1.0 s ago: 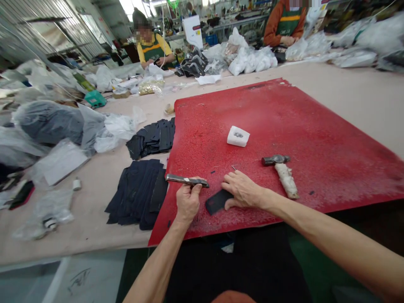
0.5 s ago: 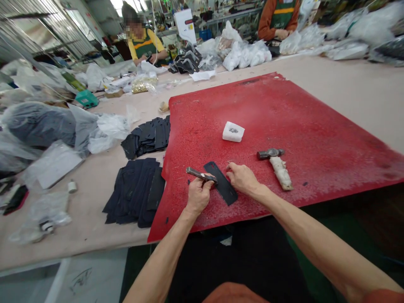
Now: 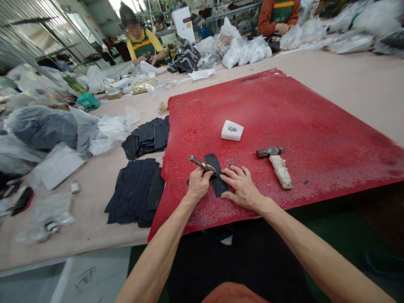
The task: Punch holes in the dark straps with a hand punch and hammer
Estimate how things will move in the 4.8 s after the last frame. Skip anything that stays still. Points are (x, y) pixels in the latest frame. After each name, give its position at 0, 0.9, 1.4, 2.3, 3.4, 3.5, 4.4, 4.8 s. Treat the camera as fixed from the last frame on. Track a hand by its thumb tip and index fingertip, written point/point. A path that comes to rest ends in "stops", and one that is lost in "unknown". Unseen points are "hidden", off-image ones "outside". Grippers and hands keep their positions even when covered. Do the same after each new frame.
metal hand punch: (203, 165) (206, 177) (206, 178) (212, 178) (211, 178) stops
left hand: (211, 172)/(214, 171) (215, 182)/(219, 179) (216, 182)/(219, 180) (218, 182)/(222, 180) stops
right hand: (222, 195)/(220, 177) (226, 188)/(221, 173) (225, 188)/(221, 173) (230, 184)/(223, 176) (276, 170)/(285, 163) (275, 172)/(283, 165) (274, 165)/(272, 159) (274, 166)/(272, 160)

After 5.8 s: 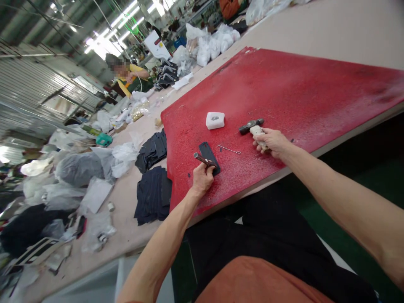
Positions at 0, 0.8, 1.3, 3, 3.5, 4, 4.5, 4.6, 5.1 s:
metal hand punch: (204, 161) (206, 159) (207, 160) (207, 162) (209, 161) (209, 162) (207, 161) (207, 164) (186, 164)
hammer with white wrapped handle: (256, 132) (256, 134) (255, 136) hidden hidden (202, 137) (210, 140) (227, 131) (264, 137)
left hand: (212, 167)/(214, 166) (212, 167)/(214, 165) (213, 168)/(214, 168) (212, 168)/(212, 170) (212, 168)/(213, 171) (212, 169)/(213, 171) (210, 168)/(211, 171) (211, 169)/(211, 171) (198, 168)/(202, 166)

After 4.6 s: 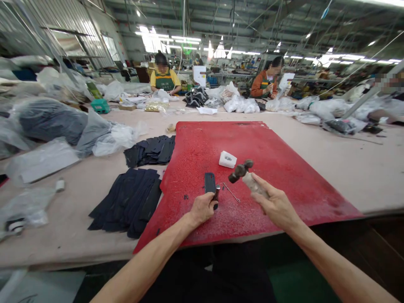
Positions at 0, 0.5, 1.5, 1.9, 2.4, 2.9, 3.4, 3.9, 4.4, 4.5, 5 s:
metal hand punch: (216, 197) (198, 188) (184, 194) stops
dark strap: (210, 188) (210, 188) (211, 188) (211, 190) (220, 185) (214, 186) (201, 194) (203, 192) (190, 186) (182, 180) (147, 167)
hammer with white wrapped handle: (250, 181) (266, 198) stops
left hand: (214, 202)/(214, 205) (205, 196)/(208, 196) (188, 198)/(185, 203) (204, 211)/(211, 201) (205, 229)/(208, 237) (186, 236)/(197, 236) (192, 202)/(193, 199) (184, 200)/(184, 201) (174, 190)/(174, 191) (168, 184)/(166, 185) (164, 162)/(161, 163)
right hand: (255, 194)/(253, 177) (232, 194)/(229, 194) (210, 195)/(208, 195) (210, 195)/(209, 198) (219, 188)/(218, 190) (217, 189)/(215, 192) (214, 188)/(209, 192) (207, 194)/(210, 196) (201, 195)/(202, 193) (200, 199)/(201, 192) (201, 199)/(200, 191)

